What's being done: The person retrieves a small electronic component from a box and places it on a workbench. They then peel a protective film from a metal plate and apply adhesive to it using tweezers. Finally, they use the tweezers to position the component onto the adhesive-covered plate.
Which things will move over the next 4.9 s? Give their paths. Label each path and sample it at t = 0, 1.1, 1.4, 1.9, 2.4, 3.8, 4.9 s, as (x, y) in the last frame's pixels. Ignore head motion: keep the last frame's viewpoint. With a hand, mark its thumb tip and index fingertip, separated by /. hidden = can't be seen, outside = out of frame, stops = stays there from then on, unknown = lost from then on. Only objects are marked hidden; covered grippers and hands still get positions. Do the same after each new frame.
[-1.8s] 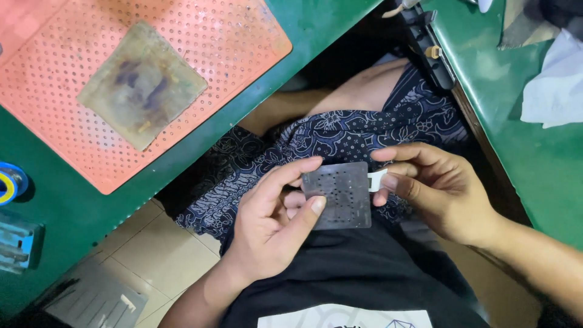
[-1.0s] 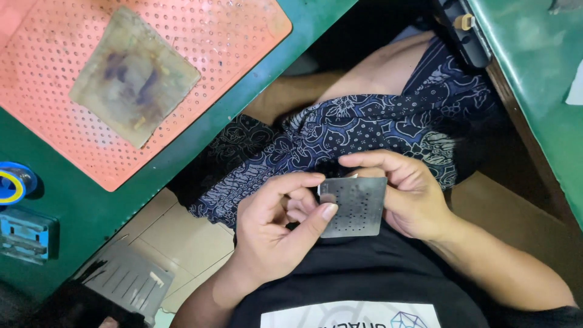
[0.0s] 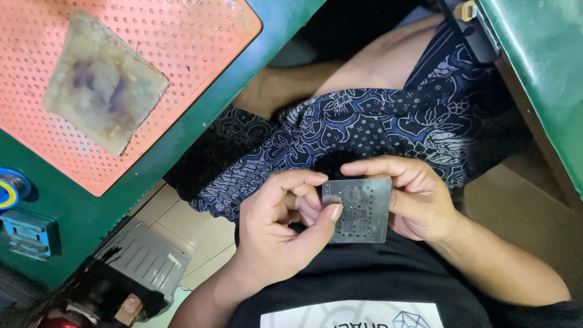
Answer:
perforated metal stencil plate: (357, 210) (357, 214) (357, 215) (358, 218) (358, 219) (356, 217) (345, 217)
left hand: (335, 209)/(322, 182) (336, 213)/(325, 190) (334, 211)/(323, 192) (338, 214)/(322, 193) (336, 216)/(322, 194) (336, 218)/(322, 205) (328, 213)/(311, 195)
right hand: (381, 197)/(349, 169) (379, 195)/(347, 171) (376, 197)/(347, 173) (376, 198)/(347, 174) (377, 199)/(347, 175) (355, 221)/(351, 162) (354, 215)/(339, 167)

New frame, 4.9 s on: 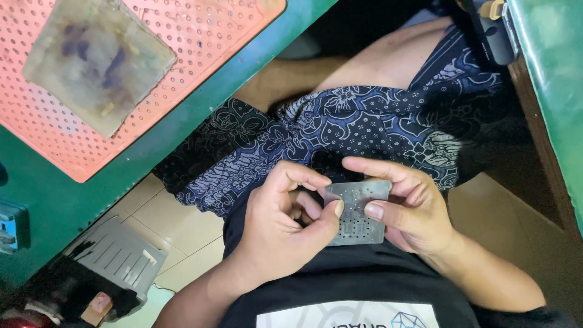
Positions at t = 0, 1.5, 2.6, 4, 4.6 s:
perforated metal stencil plate: (356, 212) (361, 271) hidden hidden hidden
left hand: (339, 208)/(323, 188) (365, 301)/(366, 236) unknown
right hand: (365, 211)/(349, 162) (367, 279)/(409, 247) unknown

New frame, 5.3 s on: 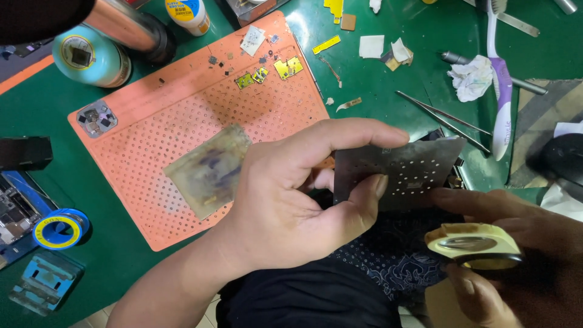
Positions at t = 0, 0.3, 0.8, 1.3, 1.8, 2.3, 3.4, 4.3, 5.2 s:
perforated metal stencil plate: (396, 176) (394, 174) (393, 175) (395, 178) (296, 146) (208, 163) (219, 151) (213, 174) (223, 187)
cream and black folding magnifier: (474, 246) (473, 247) (476, 252) (472, 249) (481, 176) (309, 196) (308, 187) outside (557, 46)
metal tweezers: (444, 119) (444, 119) (444, 119) (444, 119) (444, 119) (444, 119) (444, 119) (444, 119) (447, 96)
left hand: (378, 179)/(393, 144) (376, 176)/(395, 148) (373, 175)/(394, 149) (380, 179)/(394, 148) (283, 152)/(280, 110) (146, 179)/(135, 146) (142, 165)/(135, 137) (201, 176)/(182, 163) (195, 302)/(188, 315)
right hand: (455, 277)/(486, 225) (459, 278)/(497, 223) (464, 284)/(498, 229) (450, 285)/(479, 229) (450, 219)/(504, 151) (280, 225)/(278, 169) (279, 214)/(280, 173) (569, 9)/outside (448, 113)/(457, 98)

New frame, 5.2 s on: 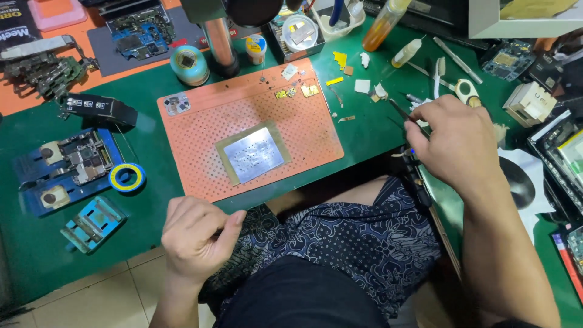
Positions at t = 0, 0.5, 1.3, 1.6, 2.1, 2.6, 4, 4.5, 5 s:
metal tweezers: (409, 118) (532, 135) (444, 234) (468, 232) (381, 252) (368, 268) (360, 270) stops
small white paste jar with orange label: (257, 55) (257, 55) (278, 56) (288, 56) (326, 252) (322, 231) (299, 234) (302, 238) (304, 239)
round jar lid with blue and yellow sticker: (256, 44) (256, 44) (276, 46) (285, 46) (339, 249) (333, 234) (387, 126) stops
left hand: (243, 211)/(230, 230) (247, 184)/(241, 186) (252, 64)/(242, 19) (296, 51)/(269, 51) (347, 274)/(328, 240) (316, 220)/(320, 213) (282, 209)/(305, 221) (285, 213)/(308, 225) (287, 216)/(308, 225)
right hand: (409, 124)/(414, 117) (513, 115)/(546, 101) (437, 230)/(443, 206) (468, 238)/(457, 215) (358, 257)/(344, 224) (337, 249)/(332, 231) (340, 277)/(340, 258) (331, 271)/(331, 255) (330, 271)/(330, 254)

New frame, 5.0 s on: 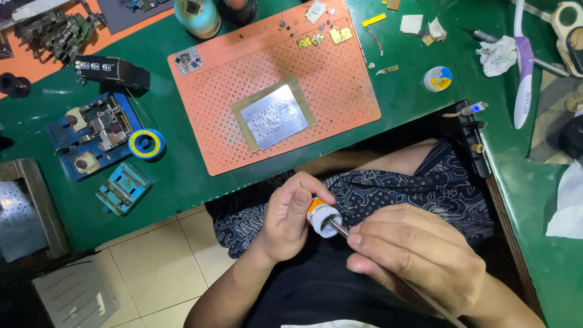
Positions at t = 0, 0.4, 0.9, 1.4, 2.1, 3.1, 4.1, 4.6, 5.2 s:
metal tweezers: (387, 269) (397, 264) (398, 271) (401, 271) (563, 227) (314, 136) (318, 150) (338, 138) (342, 140)
small white paste jar with orange label: (323, 218) (324, 216) (328, 218) (325, 217) (396, 124) (407, 80) stops
left hand: (304, 192)/(330, 201) (305, 191)/(331, 200) (307, 195)/(333, 201) (306, 193)/(332, 200) (408, 140)/(404, 114) (272, 138)/(251, 115) (275, 139)/(263, 101) (286, 148)/(269, 107) (285, 141)/(265, 100)
right hand: (349, 262)/(350, 242) (375, 277)/(377, 246) (355, 262)/(359, 243) (377, 280)/(379, 249) (559, 233)/(565, 207) (313, 157)/(309, 144) (314, 169)/(310, 155) (338, 159)/(334, 142) (343, 161)/(335, 141)

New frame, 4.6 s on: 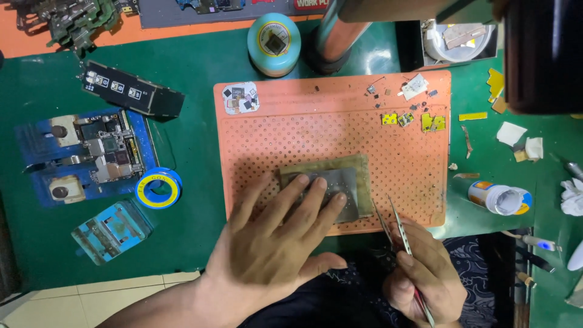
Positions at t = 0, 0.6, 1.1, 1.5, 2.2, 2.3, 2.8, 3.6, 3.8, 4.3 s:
metal tweezers: (408, 253) (409, 253) (418, 266) (397, 277) (371, 251) (378, 256) (419, 282) (543, 254) (527, 231) (532, 258)
round jar lid with blue and yellow sticker: (524, 201) (524, 201) (524, 201) (524, 201) (524, 201) (524, 201) (524, 201) (524, 201) (522, 205) (505, 208)
left hand: (352, 260)/(340, 199) (352, 250)/(338, 189) (348, 264)/(335, 198) (336, 285)/(329, 211) (347, 262)/(339, 198) (345, 262)/(337, 198) (353, 270)/(339, 198) (372, 269)/(350, 190) (359, 278)/(334, 200) (369, 271)/(333, 202)
right hand: (403, 279)/(402, 256) (404, 278)/(401, 253) (418, 293)/(428, 260) (393, 289)/(418, 280) (362, 273)/(369, 252) (372, 279)/(378, 259) (416, 295)/(429, 290) (535, 244)/(568, 208) (523, 231)/(534, 193) (516, 235)/(519, 196)

